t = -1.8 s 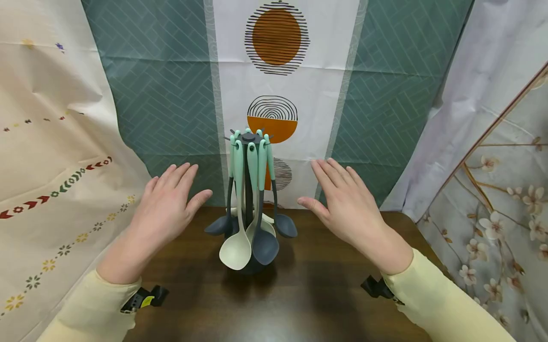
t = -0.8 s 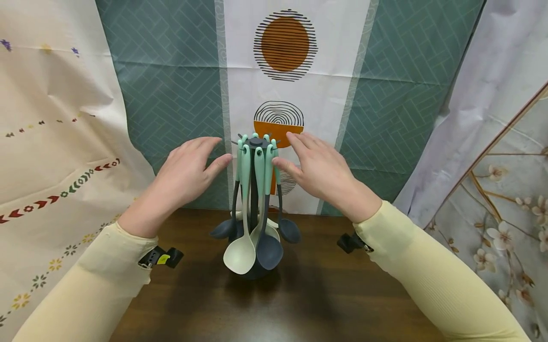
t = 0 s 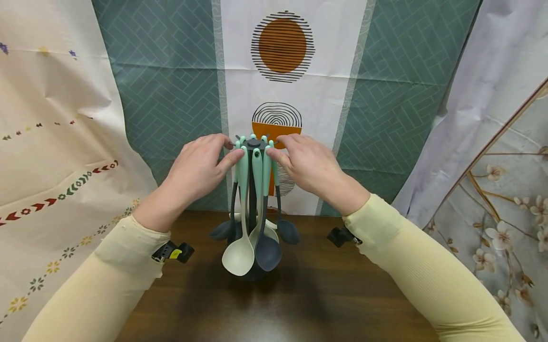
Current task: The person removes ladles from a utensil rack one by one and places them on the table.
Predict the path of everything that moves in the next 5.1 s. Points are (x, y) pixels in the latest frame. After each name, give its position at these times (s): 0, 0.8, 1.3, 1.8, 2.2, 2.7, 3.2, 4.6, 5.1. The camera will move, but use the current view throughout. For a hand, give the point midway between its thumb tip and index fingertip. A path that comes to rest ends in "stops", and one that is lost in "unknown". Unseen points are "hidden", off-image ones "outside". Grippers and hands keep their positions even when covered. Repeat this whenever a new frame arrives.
dark utensil rack with hanging utensils: (253, 209) (254, 209) (264, 210) (283, 213) (302, 216) (319, 218) (333, 221) (345, 224) (345, 224)
cream ladle with mint handle: (243, 213) (243, 213) (253, 212) (273, 216) (292, 220) (311, 222) (326, 224) (339, 227) (339, 227)
dark gray ladle with mint handle: (234, 194) (234, 194) (244, 194) (265, 196) (283, 198) (301, 200) (315, 202) (326, 204) (326, 204)
left hand: (233, 152) (236, 151) (252, 149) (270, 152) (292, 154) (314, 155) (331, 158) (325, 181) (324, 211)
right hand: (271, 148) (272, 152) (287, 153) (305, 155) (328, 156) (349, 156) (366, 157) (366, 157) (363, 165)

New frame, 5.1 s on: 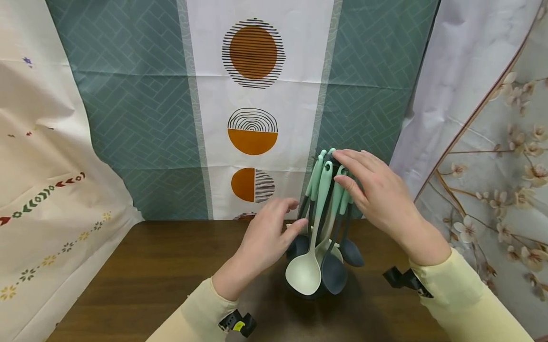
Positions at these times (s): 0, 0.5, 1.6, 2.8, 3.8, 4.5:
cream ladle with mint handle: (315, 230) (315, 230) (315, 229) (316, 230) (306, 229) (298, 225)
left hand: (299, 215) (306, 240) (314, 247) (312, 251) (301, 248) (295, 244)

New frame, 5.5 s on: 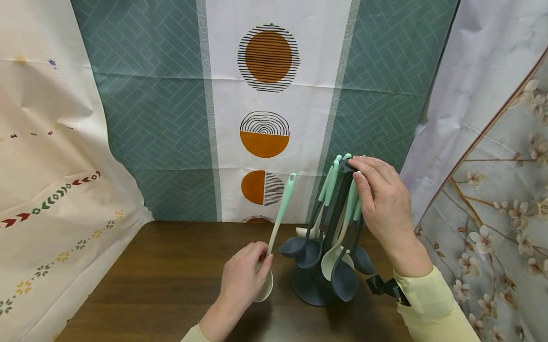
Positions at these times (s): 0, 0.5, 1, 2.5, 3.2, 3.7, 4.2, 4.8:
cream ladle with mint handle: (272, 239) (253, 243) (235, 244) (186, 260) (168, 263) (152, 264) (140, 266) (136, 266)
left hand: (268, 257) (247, 261) (228, 259) (179, 275) (160, 278) (145, 279) (131, 281) (128, 284)

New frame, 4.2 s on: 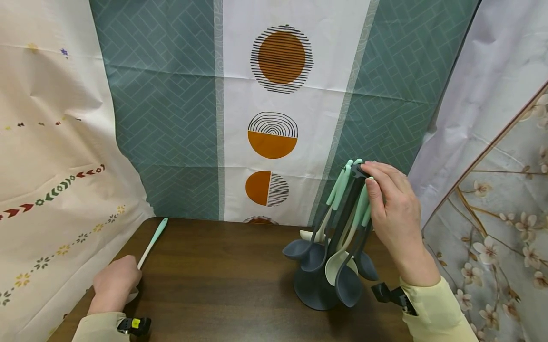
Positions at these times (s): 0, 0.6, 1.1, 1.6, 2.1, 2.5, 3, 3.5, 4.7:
left hand: (131, 278) (128, 280) (128, 280) (132, 266) (146, 247) (164, 239) (209, 231) (234, 230) (294, 236)

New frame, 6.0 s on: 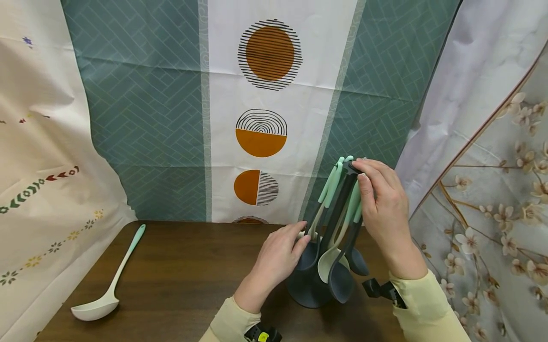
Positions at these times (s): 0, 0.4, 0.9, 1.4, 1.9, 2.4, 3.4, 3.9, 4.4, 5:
dark gray ladle with mint handle: (313, 214) (313, 214) (315, 215) (316, 216) (314, 215) (310, 214) (304, 213) (296, 220) (282, 226) (263, 233)
left hand: (305, 232) (305, 234) (307, 238) (308, 240) (306, 239) (304, 236) (298, 237) (289, 240) (274, 244) (255, 250)

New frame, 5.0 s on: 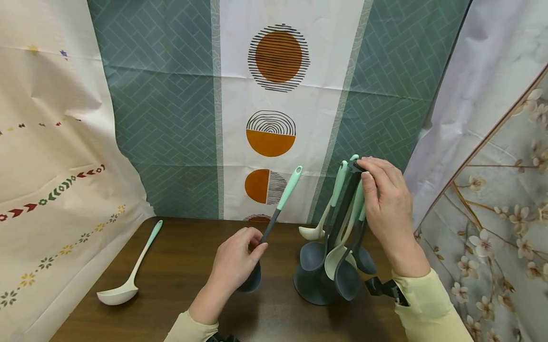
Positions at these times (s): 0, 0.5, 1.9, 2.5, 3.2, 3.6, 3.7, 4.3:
dark gray ladle with mint handle: (270, 228) (251, 235) (196, 241) (180, 247) (172, 251) (168, 255) stops
left hand: (262, 245) (244, 250) (188, 255) (172, 259) (163, 265) (159, 267) stops

